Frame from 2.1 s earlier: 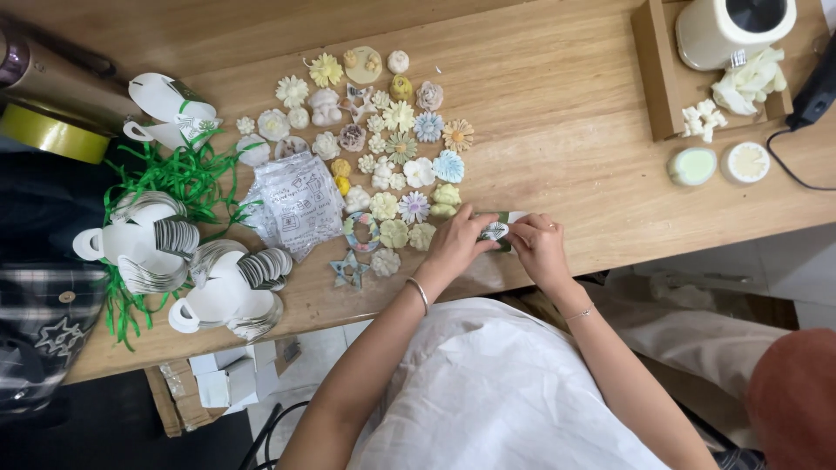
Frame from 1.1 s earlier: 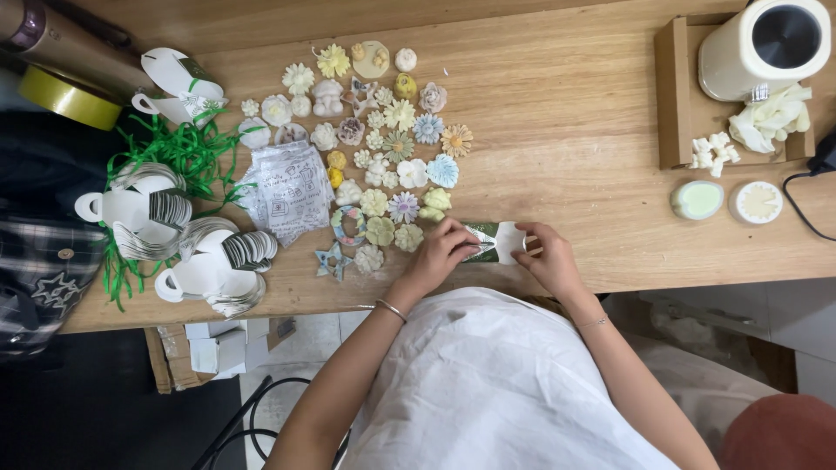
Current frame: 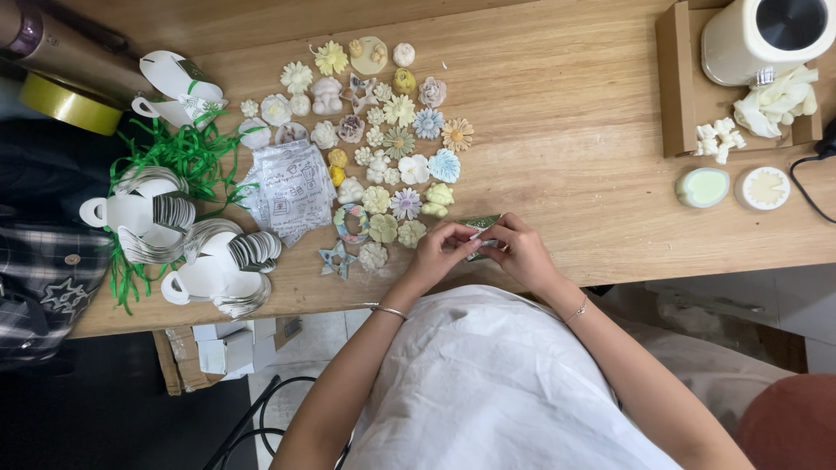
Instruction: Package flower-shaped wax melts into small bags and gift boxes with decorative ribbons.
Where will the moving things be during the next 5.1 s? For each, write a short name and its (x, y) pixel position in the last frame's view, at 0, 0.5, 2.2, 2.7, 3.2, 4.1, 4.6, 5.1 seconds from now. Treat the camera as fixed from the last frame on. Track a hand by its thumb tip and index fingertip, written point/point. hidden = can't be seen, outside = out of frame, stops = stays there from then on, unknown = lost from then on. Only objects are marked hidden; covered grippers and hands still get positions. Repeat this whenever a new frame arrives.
left hand: (475, 248)/(475, 236) (465, 243)/(471, 237) (461, 288)/(458, 284) unknown
right hand: (482, 251)/(480, 238) (483, 250)/(484, 242) (499, 262)/(501, 235) (492, 263)/(484, 236) (508, 256)/(492, 238) (497, 243)/(500, 242) (485, 248)/(479, 237) (501, 240)/(504, 233)

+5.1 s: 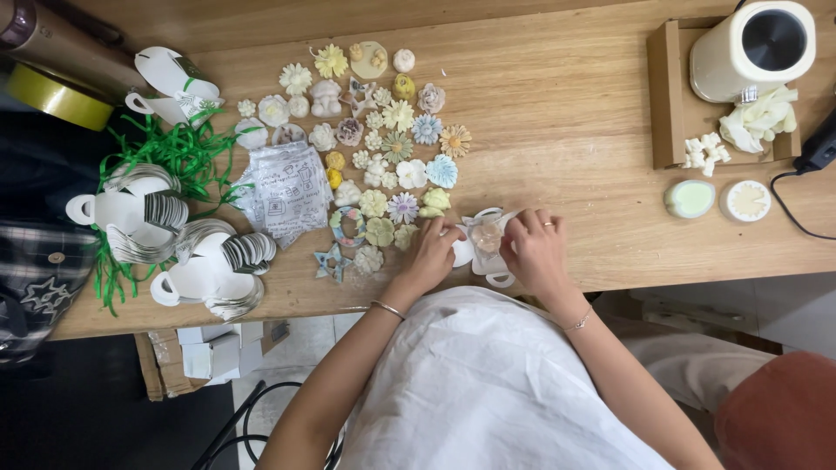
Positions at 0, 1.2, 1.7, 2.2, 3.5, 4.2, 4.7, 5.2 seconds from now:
green and white paper gift box: (486, 251) (479, 230) (99, 74) (179, 77) stops
peach wax melt in small bag: (486, 238) (492, 239) (562, 206) (562, 255) (503, 232) (567, 228) (468, 221) (469, 229)
green and white paper gift box: (208, 274) (208, 274) (208, 274) (208, 274) (236, 261) (364, 186) (470, 228) (476, 234)
left hand: (450, 251)/(461, 239) (468, 201)/(462, 204) (131, 110)/(95, 111) (162, 89)/(128, 74) (161, 285)/(144, 286) (251, 206)/(248, 194) (432, 214)/(431, 213) (467, 249)/(448, 232)
right hand: (507, 240)/(510, 234) (489, 243)/(495, 221) (562, 203)/(580, 187) (565, 239)/(580, 236) (501, 225)/(513, 213) (557, 228)/(580, 207) (471, 237)/(464, 214) (470, 242)/(463, 207)

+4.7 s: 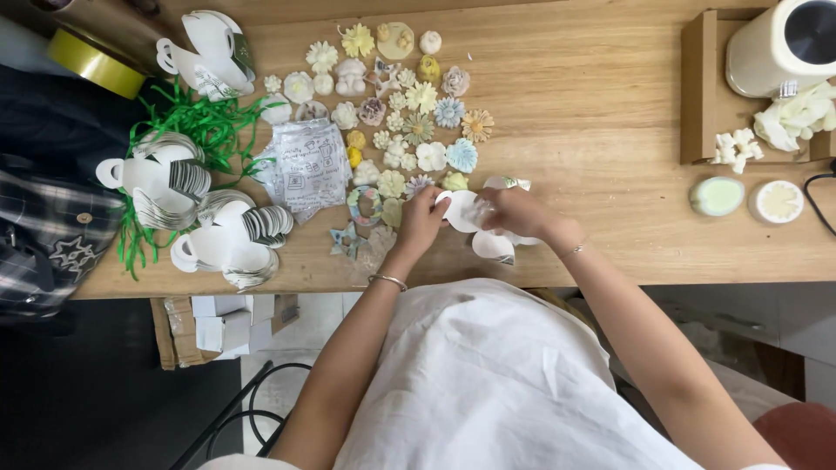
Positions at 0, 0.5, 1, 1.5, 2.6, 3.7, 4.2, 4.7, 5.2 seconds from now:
green and white paper gift box: (486, 219) (492, 226) (497, 227) (494, 215) (514, 211) (527, 211) stops
left hand: (450, 201)/(449, 200) (484, 238)/(465, 221) (476, 221)/(466, 204) (497, 240)/(484, 186) (496, 204)/(500, 173) (529, 218)/(531, 188) (526, 212)/(526, 203) stops
right hand: (489, 226)/(482, 202) (487, 231)/(481, 196) (545, 223)/(572, 212) (508, 231)/(510, 221) (538, 215)/(535, 206) (542, 209)/(544, 199) (540, 213)/(543, 205) (551, 216)/(553, 206) (549, 221)/(558, 196)

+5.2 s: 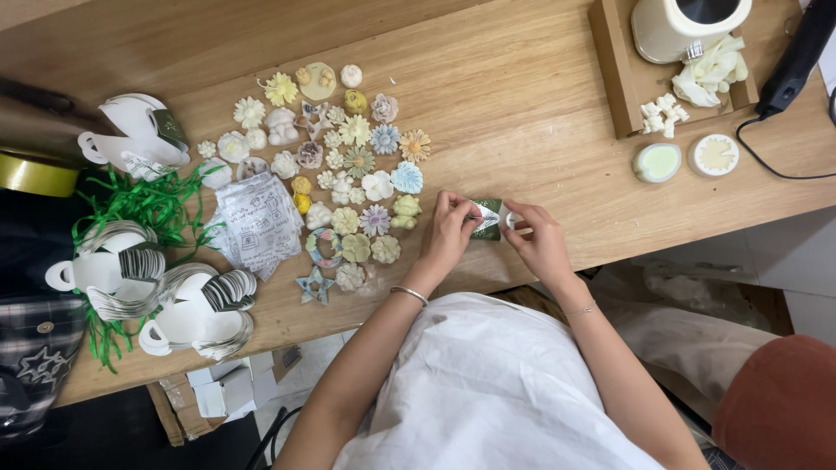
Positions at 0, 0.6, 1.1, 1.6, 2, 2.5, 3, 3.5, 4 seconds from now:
green and white paper gift box: (487, 219) (478, 221) (468, 221) (475, 226) (470, 221) (449, 221) (471, 212) (471, 212) (481, 211)
green ribbon: hidden hidden hidden hidden hidden (134, 186) (160, 189) (469, 241) (502, 261)
left hand: (481, 221)/(475, 215) (469, 228)/(469, 209) (456, 254)/(455, 236) (387, 284)/(384, 276) (205, 294)/(195, 285) (151, 198)/(142, 191) (184, 198)/(179, 203) (451, 280)/(445, 276) (468, 203)/(471, 194)
right hand: (505, 229)/(508, 202) (476, 231)/(477, 209) (471, 223)/(471, 218) (469, 229)/(476, 224) (456, 227)/(461, 225) (442, 243)/(445, 230) (446, 248)/(454, 231) (479, 238)/(468, 233) (499, 227)/(499, 229)

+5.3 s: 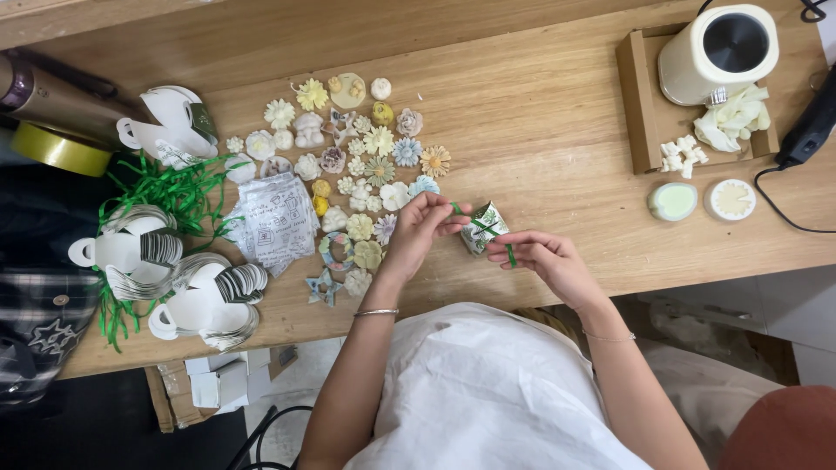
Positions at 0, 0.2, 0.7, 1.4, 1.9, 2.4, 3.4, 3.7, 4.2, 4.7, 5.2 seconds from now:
green ribbon: (486, 227) (498, 234) (485, 232) (487, 238) (487, 243) (482, 240) stops
left hand: (445, 204)/(450, 206) (479, 223)/(479, 208) (498, 231)/(496, 222) (491, 238)/(480, 226) (482, 233)/(479, 223) (437, 225)/(428, 215) (421, 218)/(420, 209) (471, 244)/(471, 234) (465, 240)/(460, 235) (465, 244)/(462, 241) (470, 247)/(466, 243)
right hand: (521, 245)/(501, 238) (513, 243)/(498, 234) (498, 230)/(487, 230) (496, 241)/(494, 231) (493, 253)/(488, 241) (529, 263)/(530, 262) (516, 249)/(517, 245) (486, 254)/(496, 247) (484, 248)/(489, 244) (487, 239)/(495, 232) (482, 240)/(486, 234)

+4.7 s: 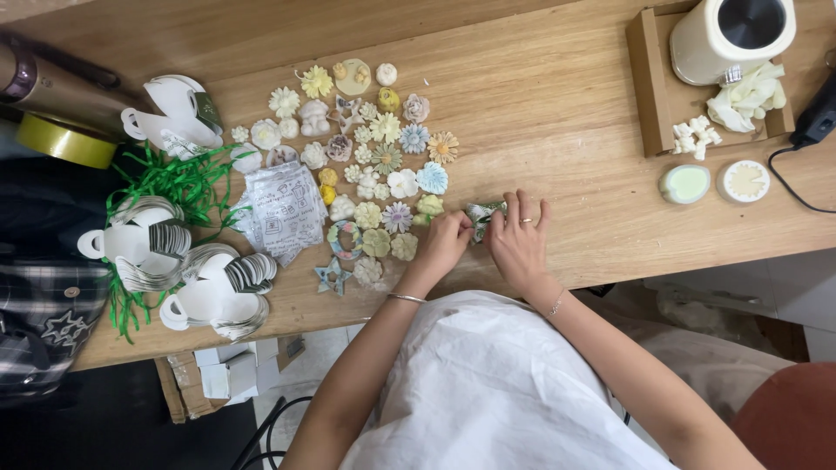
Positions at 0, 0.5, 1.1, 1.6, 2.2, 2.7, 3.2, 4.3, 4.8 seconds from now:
green and white paper gift box: (485, 221) (485, 216) (494, 215) (492, 213) (480, 198) (478, 197) (471, 198) (469, 204) (475, 196)
green ribbon: (479, 226) (482, 227) (494, 226) (483, 227) (468, 213) (467, 200) (463, 190) (467, 200) (469, 195)
left hand: (472, 230)/(469, 227) (477, 232)/(473, 228) (478, 225)/(473, 228) (473, 212)/(482, 209) (466, 197)/(467, 187) (462, 193)/(463, 183) (462, 197)/(458, 185) (466, 201)/(466, 198) (468, 203)/(464, 199)
right hand: (494, 224)/(502, 217) (489, 224)/(493, 219) (505, 226)/(514, 223) (495, 225)/(499, 229) (478, 211)/(479, 214) (479, 203)/(473, 200) (471, 191)/(468, 186) (478, 200)/(479, 190) (479, 205)/(473, 196)

